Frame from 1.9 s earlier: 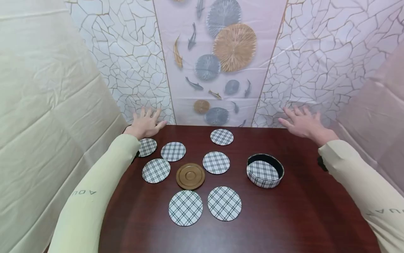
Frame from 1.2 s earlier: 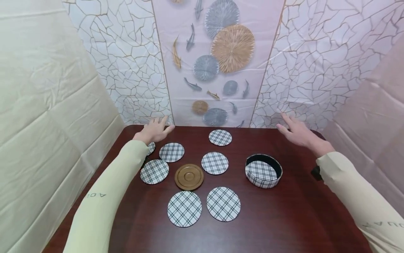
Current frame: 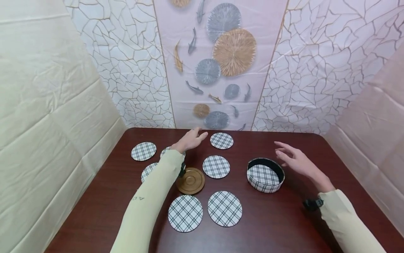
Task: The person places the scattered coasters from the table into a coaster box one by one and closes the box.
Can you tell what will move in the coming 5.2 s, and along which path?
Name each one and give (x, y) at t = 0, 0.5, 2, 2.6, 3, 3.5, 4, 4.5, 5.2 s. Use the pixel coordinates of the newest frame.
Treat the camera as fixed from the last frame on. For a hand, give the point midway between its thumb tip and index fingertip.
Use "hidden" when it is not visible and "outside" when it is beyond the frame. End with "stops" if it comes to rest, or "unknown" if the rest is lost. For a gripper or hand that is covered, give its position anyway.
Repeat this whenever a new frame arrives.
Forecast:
round plaid coaster: (222, 141) (222, 141) (223, 143) (224, 143) (223, 143) (220, 143) (223, 143) (228, 146) (239, 151)
left hand: (208, 131) (213, 135) (220, 142) (220, 144) (215, 140) (214, 138) (217, 138) (221, 140) (231, 146)
right hand: (278, 148) (277, 163) (280, 167) stops

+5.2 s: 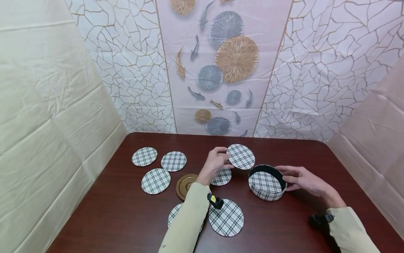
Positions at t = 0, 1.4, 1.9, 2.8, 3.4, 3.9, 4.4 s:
round plaid coaster: (241, 157) (263, 176) (268, 180) (266, 183) stops
left hand: (233, 152) (256, 166) (262, 171) (246, 164) (230, 165) (220, 165) (218, 165)

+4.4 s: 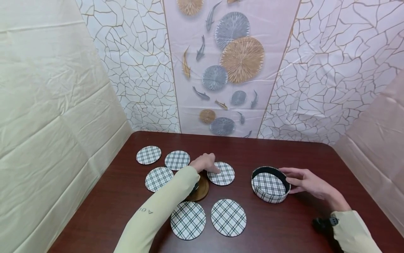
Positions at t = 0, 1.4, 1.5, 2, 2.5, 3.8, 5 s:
round plaid coaster: (221, 174) (226, 172) (226, 172) (228, 172) (234, 167) (262, 175) (272, 181)
left hand: (221, 165) (227, 161) (227, 161) (227, 158) (229, 157) (254, 166) (264, 173)

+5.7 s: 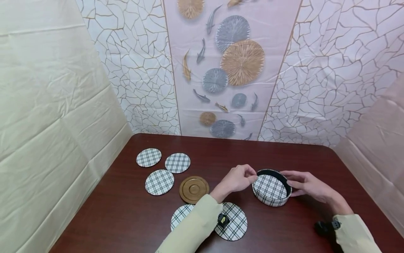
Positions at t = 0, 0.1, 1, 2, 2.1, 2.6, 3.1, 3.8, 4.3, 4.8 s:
round plaid coaster: (230, 221) (230, 221) (230, 221) (230, 222) (230, 222) (231, 221) (232, 217) (235, 195) (242, 183) (251, 177)
left hand: (260, 176) (260, 180) (246, 200) (231, 210) (230, 210) (231, 209) (233, 200) (232, 178) (235, 171) (241, 167)

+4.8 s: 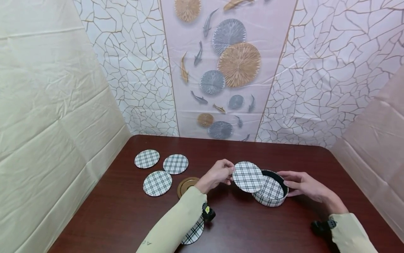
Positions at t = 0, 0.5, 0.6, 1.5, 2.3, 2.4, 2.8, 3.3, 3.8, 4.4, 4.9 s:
round plaid coaster: (248, 177) (258, 176) (260, 176) (270, 183) (268, 187) stops
round plaid coaster: (194, 231) (194, 231) (194, 231) (194, 231) (194, 231) (194, 231) (194, 231) (194, 231) (194, 231) (194, 231) (186, 224)
left hand: (239, 168) (248, 168) (249, 168) (261, 175) (254, 181) (252, 183) (242, 192) (229, 199) (211, 205) (189, 211) (189, 213)

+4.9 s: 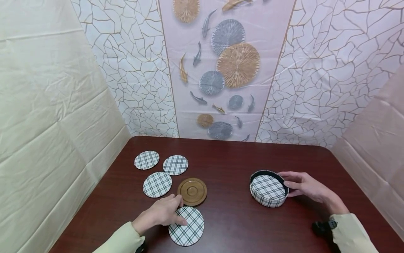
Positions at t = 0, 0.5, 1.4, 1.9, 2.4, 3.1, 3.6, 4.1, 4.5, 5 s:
round plaid coaster: (186, 226) (186, 224) (194, 219) (206, 204) (221, 186) (238, 178) (250, 175) (262, 181) (265, 183) (265, 186)
left hand: (189, 214) (188, 213) (197, 201) (205, 188) (218, 172) (233, 166) (245, 166) (256, 170) (261, 173) (259, 172)

